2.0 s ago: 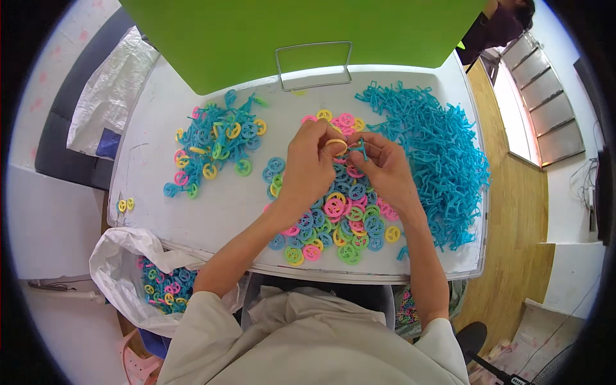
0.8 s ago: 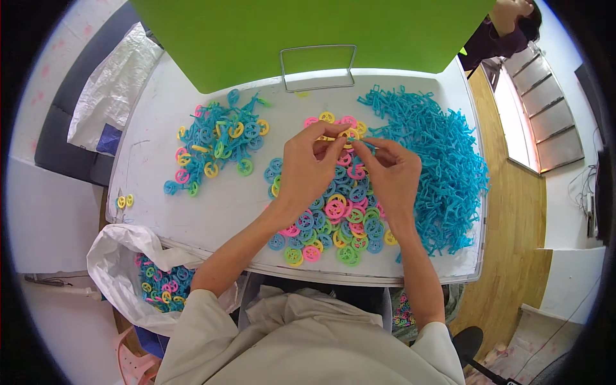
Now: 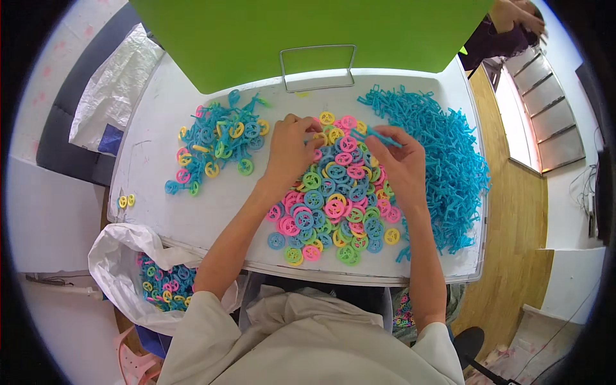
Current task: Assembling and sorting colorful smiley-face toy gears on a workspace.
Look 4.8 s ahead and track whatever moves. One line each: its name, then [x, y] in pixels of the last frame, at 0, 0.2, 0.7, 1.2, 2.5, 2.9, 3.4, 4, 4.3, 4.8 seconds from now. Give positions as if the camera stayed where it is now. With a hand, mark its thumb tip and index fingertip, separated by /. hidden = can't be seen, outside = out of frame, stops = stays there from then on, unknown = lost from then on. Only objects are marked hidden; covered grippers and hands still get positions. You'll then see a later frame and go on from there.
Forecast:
yellow toy wheel: [367, 151] [371, 153] [383, 159] hidden hidden hidden hidden [328, 126] hidden hidden
teal plastic frame: [377, 137] [373, 140] [365, 150] [366, 152] [366, 150] [364, 150] [364, 145] [320, 108] hidden hidden
yellow toy wheel: [321, 138] [332, 133] [334, 147] [340, 152] [350, 145] [349, 143] [348, 139] [298, 105] hidden hidden
left hand: [318, 136]/[317, 124] [327, 131]/[323, 125] [336, 139]/[339, 138] [339, 153]/[341, 149] [343, 148]/[356, 134] [342, 144]/[352, 132] [341, 144]/[349, 131] [300, 101]/[303, 97] [223, 94]/[224, 86] [309, 124]/[324, 109]
right hand: [372, 140]/[370, 130] [368, 145]/[369, 138] [360, 156]/[360, 148] [359, 162]/[358, 156] [358, 159]/[361, 142] [355, 156]/[356, 142] [357, 154]/[366, 141] [407, 144]/[406, 124] [397, 151]/[394, 136] [398, 145]/[403, 131]

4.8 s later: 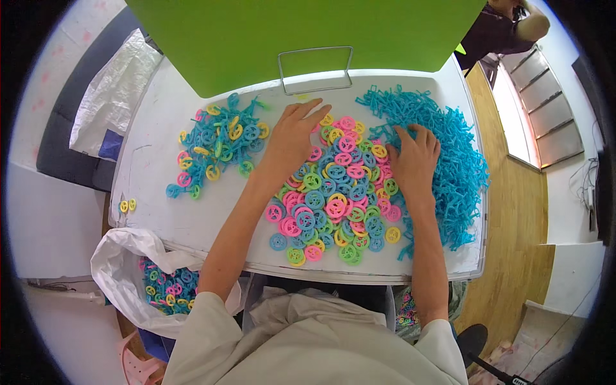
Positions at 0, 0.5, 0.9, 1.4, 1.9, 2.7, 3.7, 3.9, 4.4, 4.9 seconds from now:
yellow toy wheel: [325, 120] [326, 121] [345, 137] [335, 134] [346, 140] [341, 139] [349, 137] [351, 138] [335, 127] [379, 152]
teal plastic frame: hidden hidden [382, 130] [363, 142] [369, 142] [362, 143] [364, 147] [362, 155] [351, 137] [382, 131]
left hand: [307, 125]/[322, 110] [321, 119]/[325, 113] [347, 132]/[350, 135] [339, 129]/[344, 132] [343, 132]/[348, 139] [344, 137]/[341, 139] [344, 137]/[348, 130] [345, 138]/[349, 131] [331, 123]/[338, 120] [331, 167]/[335, 154]
right hand: [397, 145]/[401, 130] [410, 126]/[412, 123] [398, 125]/[394, 109] [368, 144]/[359, 126] [356, 150]/[356, 139] [352, 147]/[356, 133] [360, 145]/[361, 140] [359, 143]/[360, 139] [362, 151]/[358, 130] [381, 134]/[377, 126]

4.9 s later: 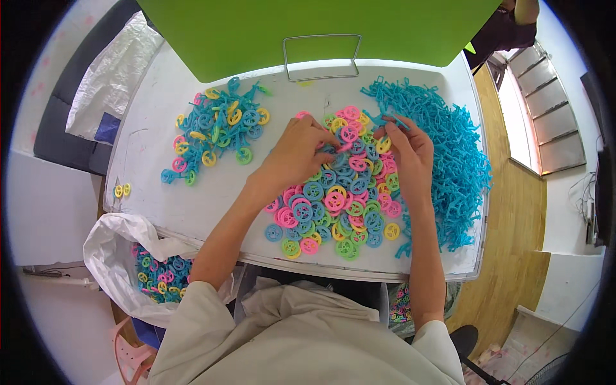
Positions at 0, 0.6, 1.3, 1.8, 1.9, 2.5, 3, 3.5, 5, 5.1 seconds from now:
teal plastic frame: [387, 123] [360, 140] [379, 137] [372, 138] [369, 140] [366, 133] [367, 133] [366, 136] hidden hidden
left hand: [331, 157]/[337, 144] [338, 152]/[331, 140] [344, 143]/[341, 128] [348, 132]/[349, 130] [348, 133]/[348, 132] [343, 128]/[345, 121] [341, 124]/[351, 118] [341, 122]/[349, 116] [337, 111]/[337, 110] [341, 114]/[344, 114]
right hand: [386, 126]/[382, 118] [357, 142]/[360, 140] [372, 140]/[378, 138] [364, 147]/[366, 140] [362, 147]/[364, 140] [361, 138]/[366, 122] [360, 140]/[362, 125] [359, 142]/[364, 127] [383, 126]/[388, 120] [376, 129]/[381, 122]

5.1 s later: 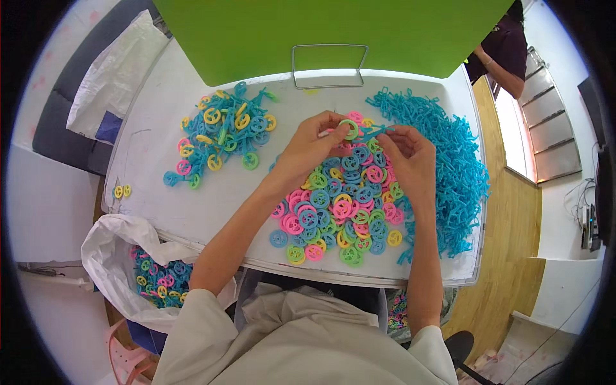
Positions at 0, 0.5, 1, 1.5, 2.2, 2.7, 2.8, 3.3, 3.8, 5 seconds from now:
green toy wheel: [348, 129] [350, 136] [345, 137] [347, 140] [359, 138] [351, 138] [351, 132] [377, 148] hidden hidden
teal plastic frame: [376, 132] [370, 144] [367, 147] [368, 147] [377, 143] [369, 141] [366, 132] [392, 133] [383, 149] [382, 145]
left hand: [348, 123]/[351, 123] [348, 134]/[353, 131] [343, 136]/[349, 132] [346, 137]/[350, 134] [353, 136]/[357, 126] [348, 131]/[351, 128] [343, 127]/[346, 123] [341, 138]/[342, 129] [325, 163]/[320, 154] [345, 166]/[340, 150]
right hand: [382, 139]/[386, 132] [370, 149]/[367, 142] [368, 154]/[363, 144] [368, 153]/[365, 146] [366, 149]/[370, 134] [364, 146]/[369, 130] [368, 144]/[367, 132] [384, 132]/[385, 118] [368, 145]/[369, 139] [366, 145]/[367, 142]

